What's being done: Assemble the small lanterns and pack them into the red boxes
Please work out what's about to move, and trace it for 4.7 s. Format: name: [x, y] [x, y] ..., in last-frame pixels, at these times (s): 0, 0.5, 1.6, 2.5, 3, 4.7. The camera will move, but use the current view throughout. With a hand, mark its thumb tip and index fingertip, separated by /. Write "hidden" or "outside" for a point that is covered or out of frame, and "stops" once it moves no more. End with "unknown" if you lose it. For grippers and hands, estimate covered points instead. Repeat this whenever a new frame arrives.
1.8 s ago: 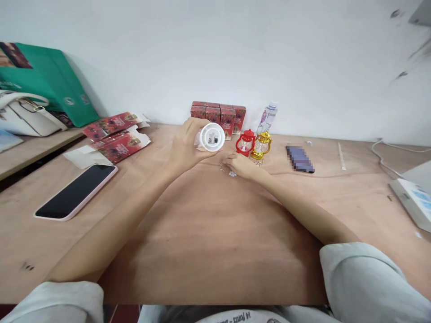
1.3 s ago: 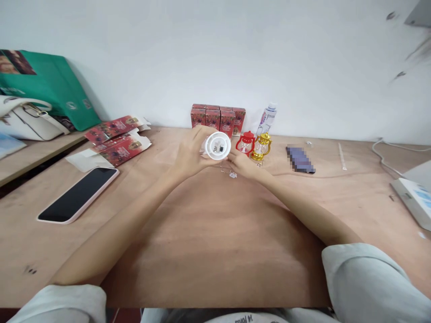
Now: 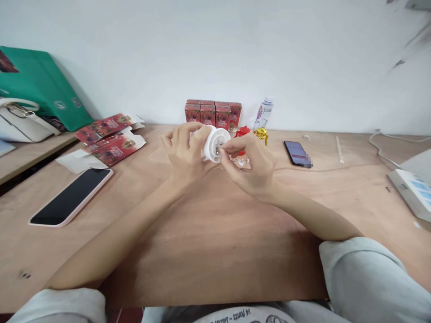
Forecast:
left hand: [226, 151]/[212, 129] [223, 150]/[210, 129] [226, 155]/[211, 132] [219, 148]/[203, 126] [214, 143]/[206, 130] unknown
right hand: [226, 148]/[221, 152] [224, 146]/[222, 152] [222, 151]/[220, 161] [214, 162]/[210, 155] [215, 162]/[208, 156] [222, 161]/[214, 159]

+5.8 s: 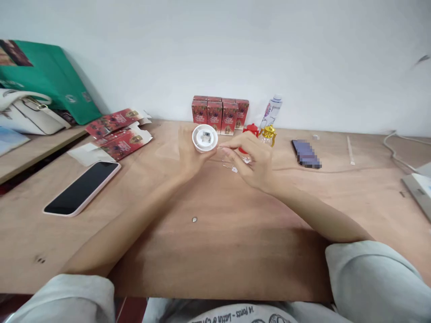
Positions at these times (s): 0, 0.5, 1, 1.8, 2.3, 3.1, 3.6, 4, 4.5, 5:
white mini lantern: [205, 138] [210, 154] [209, 152] [206, 147] [207, 148] [212, 155] [215, 160] [216, 161] [214, 160] [213, 158]
silver button battery: [195, 219] [189, 228] [194, 221] [207, 197] [221, 189] [221, 188] [224, 156] [218, 159] hidden hidden
left hand: [219, 147]/[204, 131] [219, 159]/[209, 145] unknown
right hand: [225, 151]/[220, 153] [192, 230]/[190, 229] [196, 221]/[195, 220] [208, 199]/[209, 199] [231, 160]/[235, 162] [223, 188]/[221, 190] [221, 155]/[223, 158] [220, 160]/[219, 162] [229, 149]/[228, 152] [236, 161]/[236, 162]

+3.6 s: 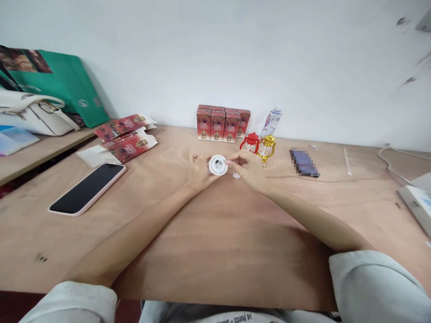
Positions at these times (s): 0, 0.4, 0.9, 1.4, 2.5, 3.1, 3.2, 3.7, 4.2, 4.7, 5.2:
silver button battery: hidden hidden [234, 167] [234, 167] [232, 168] [220, 164] [220, 164] hidden hidden hidden hidden
silver button battery: hidden hidden hidden hidden hidden hidden hidden hidden [235, 166] [228, 157] [225, 160]
right hand: [225, 161]/[226, 164] [223, 165]/[222, 168] [232, 155]/[231, 158] [238, 167]/[237, 168] [234, 167]/[234, 166] [222, 163]/[224, 166] [221, 163]/[224, 166] [233, 158]/[232, 160] [237, 166]/[238, 168] [226, 158]/[231, 157] [224, 161]/[226, 161]

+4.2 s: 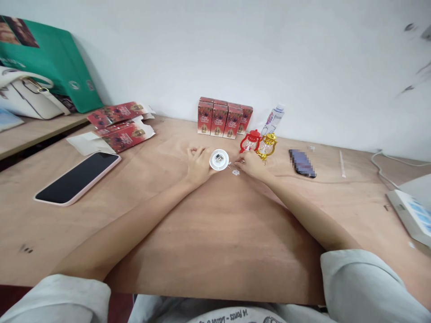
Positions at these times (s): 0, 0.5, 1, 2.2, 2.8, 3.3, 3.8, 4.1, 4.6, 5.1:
white mini lantern: [219, 160] [219, 160] [219, 160] [221, 164] [213, 152] [216, 153] [218, 154] [218, 154] [220, 156] [222, 157]
small white battery cover: [236, 172] [236, 172] [236, 172] [236, 172] [236, 172] [233, 167] [232, 158] [225, 154] [225, 157] [225, 160]
silver button battery: [234, 163] [229, 153] [226, 156] hidden hidden hidden hidden hidden hidden hidden
left hand: [223, 163]/[216, 153] [223, 163]/[216, 153] [224, 163]/[217, 153] [227, 168]/[220, 155] [215, 161]/[208, 146] [216, 161]/[212, 147] [219, 161]/[214, 147] [221, 161]/[215, 147] stops
right hand: [237, 163]/[237, 165] [228, 153]/[232, 154] [225, 157]/[226, 157] [221, 163]/[226, 158] [244, 174]/[236, 176] [235, 174]/[233, 173] [233, 157]/[232, 153] [229, 157]/[226, 156] [227, 162]/[224, 163] [226, 163]/[227, 166]

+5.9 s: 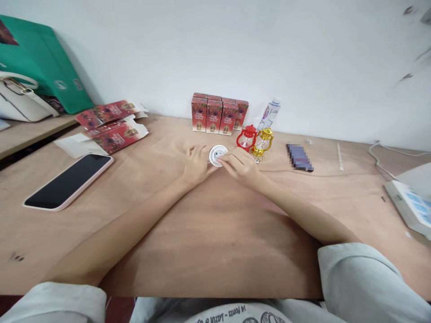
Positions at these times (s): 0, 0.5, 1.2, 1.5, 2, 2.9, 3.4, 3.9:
white mini lantern: [218, 156] [218, 156] [220, 159] [209, 147] [214, 151] [214, 155] stops
clear plastic pull tab: hidden hidden hidden [225, 164] [224, 165] [225, 164] [226, 163] [230, 151]
left hand: [220, 162]/[214, 149] [220, 162]/[213, 149] [220, 164]/[215, 152] [213, 154]/[204, 144] [215, 158]/[211, 144] [213, 159]/[211, 152] [212, 161]/[212, 154] [216, 160]/[213, 150]
right hand: [221, 161]/[219, 163] [219, 159]/[220, 163] [217, 158]/[223, 152] [227, 151]/[227, 153] [225, 164]/[225, 165] [224, 165]/[226, 167] [225, 164]/[226, 167] [230, 151]/[229, 156]

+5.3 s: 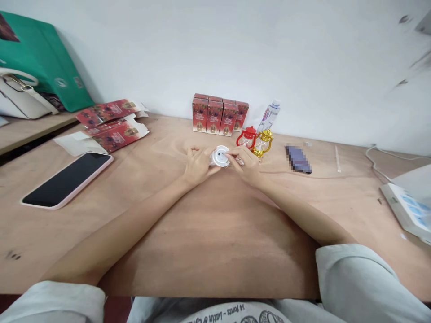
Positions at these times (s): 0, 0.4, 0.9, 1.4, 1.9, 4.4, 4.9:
white mini lantern: [221, 156] [222, 157] [222, 156] [220, 156] [221, 157] [196, 143] [207, 154]
left hand: [219, 165]/[217, 149] [220, 164]/[217, 150] [221, 165]/[219, 151] [220, 164]/[219, 153] [221, 164]/[220, 152] [181, 139]/[185, 142] [195, 143]/[196, 151]

